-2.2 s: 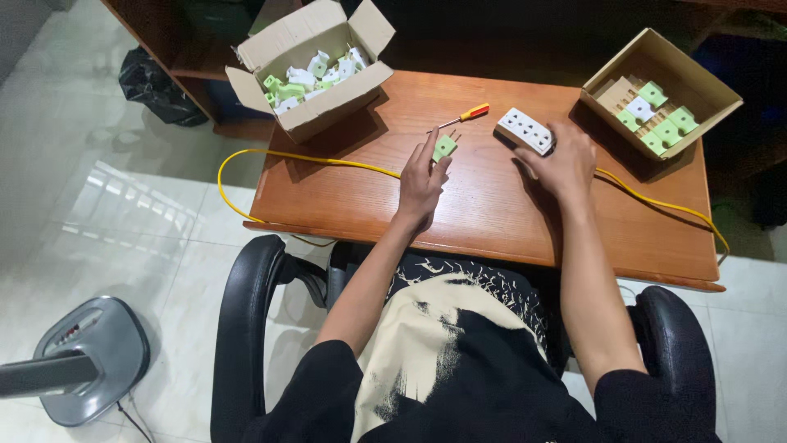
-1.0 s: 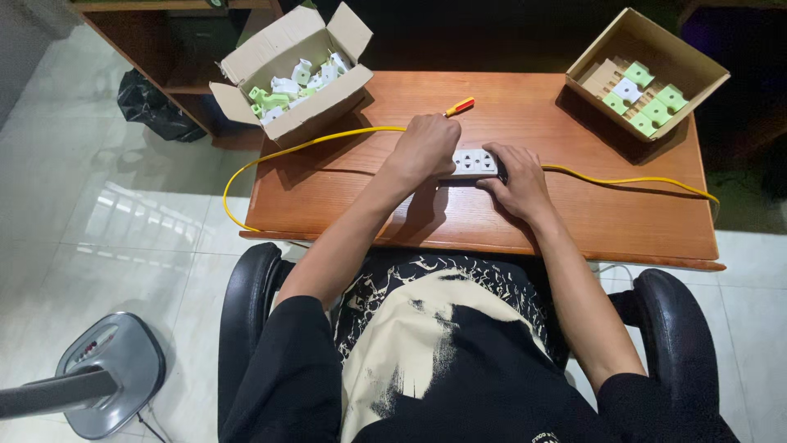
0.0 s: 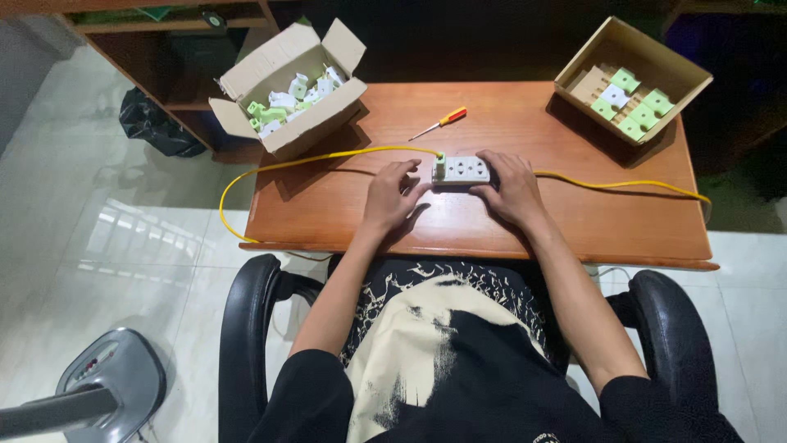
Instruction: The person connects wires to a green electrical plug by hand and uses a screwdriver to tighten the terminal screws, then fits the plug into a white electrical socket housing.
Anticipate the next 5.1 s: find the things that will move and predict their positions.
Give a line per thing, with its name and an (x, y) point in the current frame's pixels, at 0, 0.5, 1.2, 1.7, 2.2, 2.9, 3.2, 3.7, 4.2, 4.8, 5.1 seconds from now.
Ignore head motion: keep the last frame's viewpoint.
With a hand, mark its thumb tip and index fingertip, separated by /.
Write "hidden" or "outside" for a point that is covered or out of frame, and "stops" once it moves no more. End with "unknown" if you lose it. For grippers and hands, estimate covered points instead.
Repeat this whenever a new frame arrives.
left hand: (428, 185)/(421, 159) (447, 183)/(436, 155) (448, 183)/(435, 156) (447, 184)/(436, 156) (440, 179)/(429, 155) stops
right hand: (473, 192)/(475, 153) (472, 192)/(474, 154) (473, 191)/(475, 153) (472, 190)/(486, 136) (475, 187)/(480, 142) (475, 187)/(480, 148) (476, 188)/(479, 150) (477, 187)/(483, 141) (476, 188)/(482, 142) (475, 188)/(482, 143) (475, 188)/(479, 149)

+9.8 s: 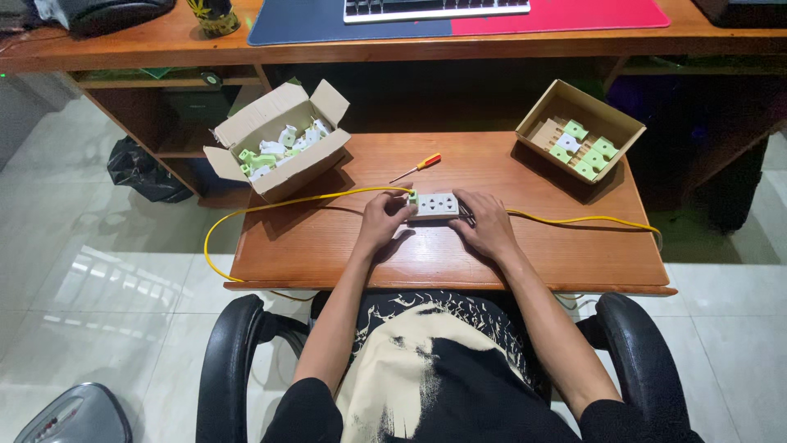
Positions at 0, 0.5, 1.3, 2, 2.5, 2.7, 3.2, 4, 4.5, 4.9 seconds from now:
green electrical plug with yellow cord: (412, 199) (413, 198) (429, 193) (435, 199) stops
left hand: (423, 206)/(411, 194) (422, 207)/(411, 191) (436, 203)/(430, 186) (439, 208)/(433, 194) (424, 227)/(418, 185) (417, 226)/(413, 190) stops

